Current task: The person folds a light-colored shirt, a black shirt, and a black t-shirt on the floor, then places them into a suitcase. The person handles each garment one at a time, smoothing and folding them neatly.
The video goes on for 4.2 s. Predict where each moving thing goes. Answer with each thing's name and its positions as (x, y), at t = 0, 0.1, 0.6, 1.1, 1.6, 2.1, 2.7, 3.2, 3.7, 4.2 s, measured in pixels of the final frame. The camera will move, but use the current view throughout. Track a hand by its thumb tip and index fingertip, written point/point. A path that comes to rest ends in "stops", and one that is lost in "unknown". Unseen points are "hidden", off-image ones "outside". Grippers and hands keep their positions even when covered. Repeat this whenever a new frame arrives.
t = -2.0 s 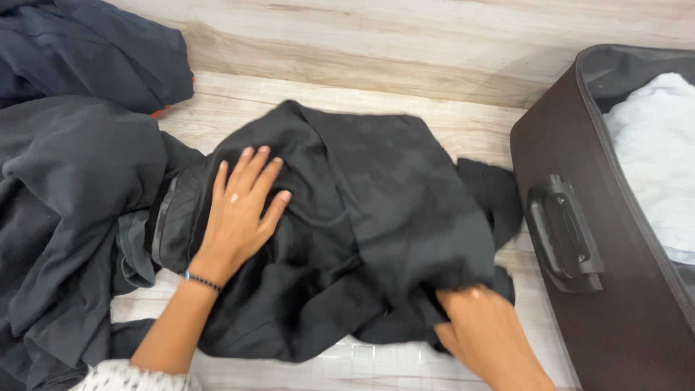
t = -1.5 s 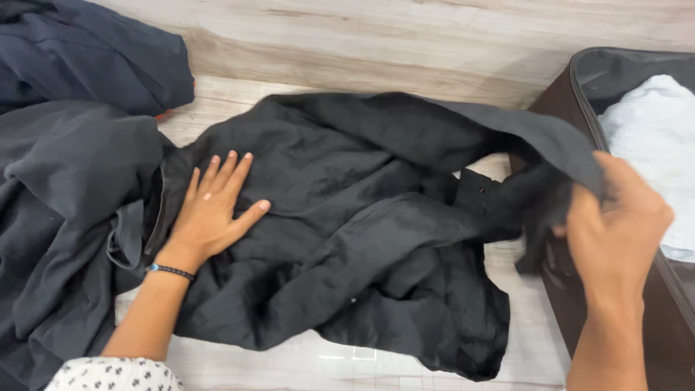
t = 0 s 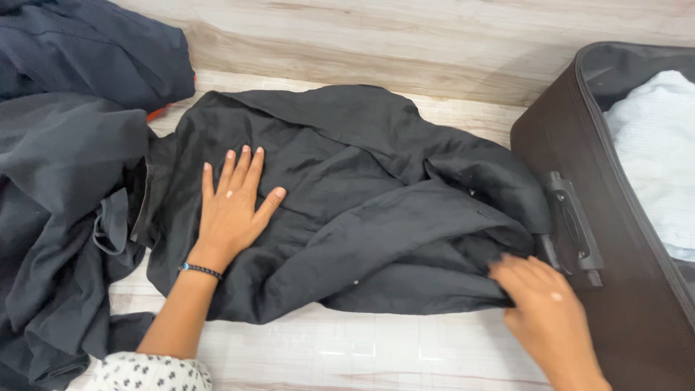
black button-up shirt: (342, 206) (341, 210) (341, 213) (339, 211) (334, 222) (331, 212) (337, 206) (339, 207) (335, 201) (330, 205)
left hand: (282, 192)/(257, 149) (285, 194)/(258, 151) (293, 203)/(259, 157) (307, 228)/(299, 179) (301, 229)/(291, 187) (301, 224)/(284, 172) (302, 207)/(270, 153) (301, 203)/(267, 152) (304, 202)/(268, 152) (295, 328)/(276, 277)
right hand: (508, 311)/(492, 276) (512, 336)/(506, 307) (426, 183)/(442, 151) (445, 140)/(452, 143) (420, 149)/(434, 144) (468, 110)/(491, 90) (434, 172)/(464, 142) (437, 163)/(468, 133) (396, 207)/(410, 156) (399, 259)/(398, 201)

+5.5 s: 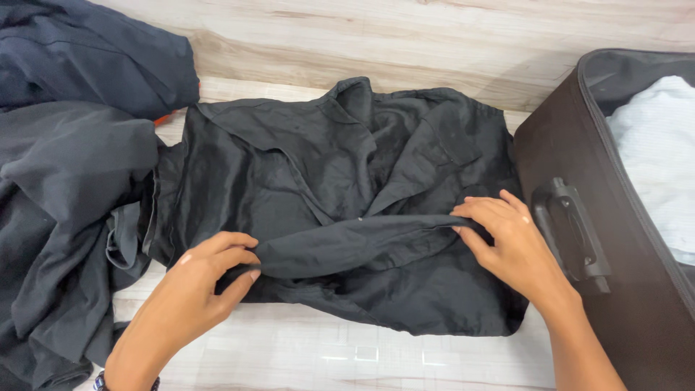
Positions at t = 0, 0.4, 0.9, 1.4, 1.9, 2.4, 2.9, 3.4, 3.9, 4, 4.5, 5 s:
left hand: (254, 276)/(253, 261) (239, 251)/(237, 246) (205, 250)/(214, 236) (202, 255)/(212, 258) (193, 252)/(204, 240) (208, 234)/(209, 245) (205, 224)/(193, 225) (315, 283)/(303, 271) (256, 285)/(262, 277) (244, 291)/(249, 289) (265, 327)/(260, 306) (291, 311)/(286, 300)
right hand: (457, 229)/(455, 210) (464, 223)/(463, 199) (507, 206)/(507, 189) (431, 260)/(437, 217) (501, 209)/(498, 201) (479, 240)/(490, 241) (470, 207)/(476, 196) (456, 287)/(446, 255) (492, 287)/(474, 247) (498, 271)/(482, 243) (471, 321)/(467, 261) (465, 345)/(452, 266)

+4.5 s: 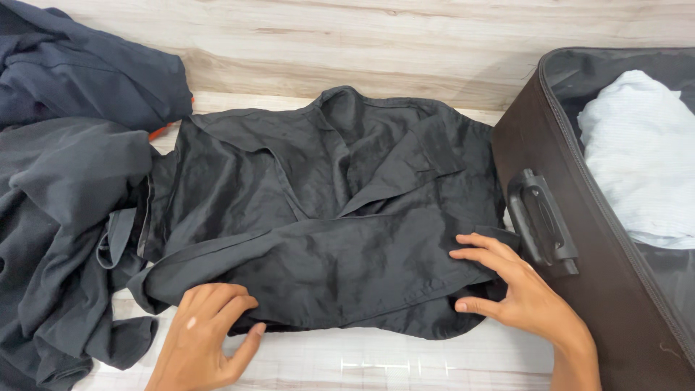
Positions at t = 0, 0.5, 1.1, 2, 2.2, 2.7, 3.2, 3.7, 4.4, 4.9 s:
black button-up shirt: (326, 215) (325, 219) (329, 223) (332, 230) (332, 229) (331, 230) (330, 230) (329, 238) (327, 230) (334, 242)
left hand: (256, 328)/(251, 308) (280, 311)/(275, 301) (307, 297)/(287, 243) (265, 295)/(247, 246) (245, 293)/(226, 261) (165, 313)/(140, 303) (125, 312)/(140, 310) (124, 293)/(124, 279) (193, 333)/(212, 311) (162, 249)/(175, 240)
right hand: (456, 314)/(450, 257) (453, 339)/(437, 262) (427, 256)/(438, 208) (403, 255)/(418, 206) (403, 255)/(417, 207) (404, 254)/(419, 207) (404, 254)/(420, 207) (404, 258)/(419, 206) (462, 323)/(434, 286) (492, 238)/(471, 218)

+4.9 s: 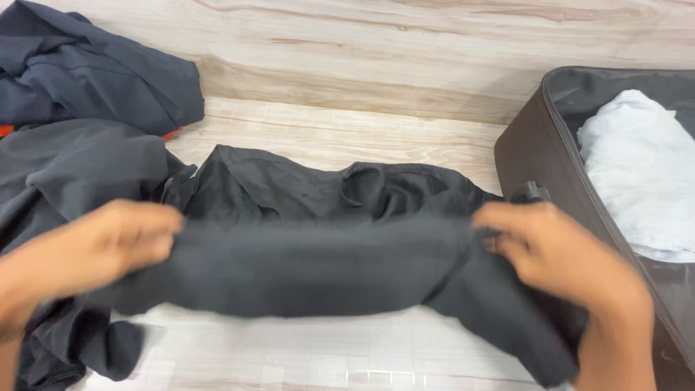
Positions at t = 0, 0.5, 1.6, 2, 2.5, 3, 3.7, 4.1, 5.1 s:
black button-up shirt: (342, 244) (341, 222) (314, 222) (316, 219) (314, 209) (319, 214) (298, 227) (302, 230) (352, 225)
left hand: (172, 247)/(185, 239) (342, 239)/(325, 203) (194, 253)/(186, 208) (184, 258)/(177, 211) (292, 272)/(283, 213) (352, 261)/(377, 228) (436, 335)/(437, 316) (384, 266)/(363, 227) (345, 260)/(373, 256)
right hand: (496, 244)/(477, 225) (437, 246)/(454, 204) (455, 277)/(493, 254) (510, 236)/(511, 233) (505, 210)/(520, 212) (499, 204)/(501, 224) (384, 264)/(387, 243) (455, 242)/(468, 243) (386, 224)/(381, 211)

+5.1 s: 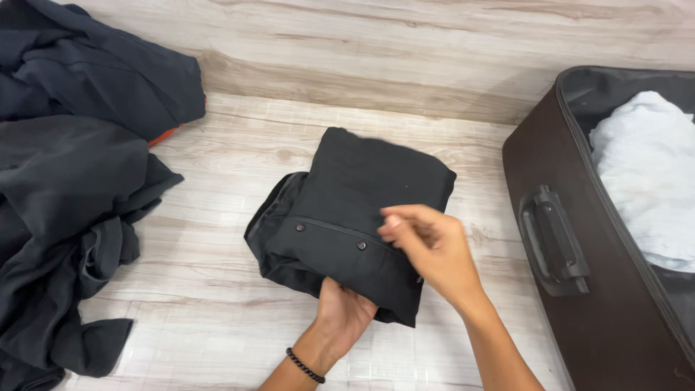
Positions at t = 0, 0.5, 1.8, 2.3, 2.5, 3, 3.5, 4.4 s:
black button-up shirt: (353, 223) (349, 221) (384, 210) (331, 263) (344, 263) (434, 258) outside (604, 162)
left hand: (345, 258)/(374, 254) (333, 256)/(335, 253) (309, 220)/(318, 203) (303, 236)/(342, 229) (317, 236)/(358, 232) (338, 225)/(399, 225) outside/(646, 73) (623, 249)/(590, 213)
right hand: (390, 223)/(385, 210) (419, 230)/(429, 218) (392, 264)/(404, 224) (332, 276)/(353, 232) (393, 244)/(421, 179) (503, 296)/(528, 262) outside (608, 206)/(627, 202)

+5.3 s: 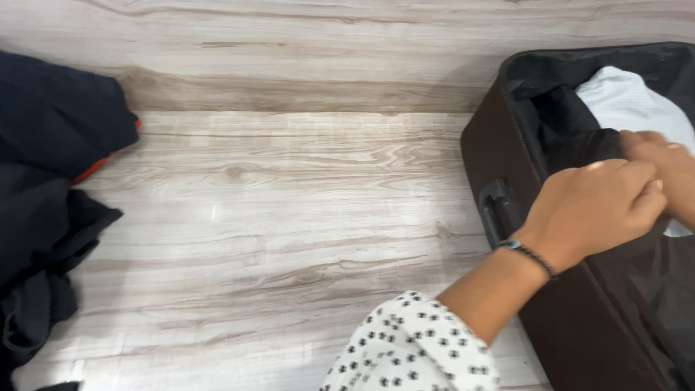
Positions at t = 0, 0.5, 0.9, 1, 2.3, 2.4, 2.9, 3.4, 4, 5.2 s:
black button-up shirt: (581, 136) (594, 179) stops
black t-shirt: (30, 230) (30, 230) outside outside (316, 222) (317, 223) (318, 235) (314, 232) (323, 241) (351, 257)
left hand: (643, 194)/(626, 204) (293, 241)/(288, 239) outside outside (293, 234)/(268, 213) (293, 236)/(270, 215) (281, 239)/(274, 236) (336, 233)/(308, 201) (318, 241)/(301, 255) (289, 235)/(299, 237)
right hand: (610, 180)/(623, 134) (532, 372)/(541, 329) (408, 335)/(417, 301) (389, 328)/(400, 296) (448, 217)/(424, 213) (437, 220)/(420, 215) (439, 217)/(421, 222) (398, 232)/(411, 221) (381, 247)/(379, 245) (414, 252)/(410, 231)

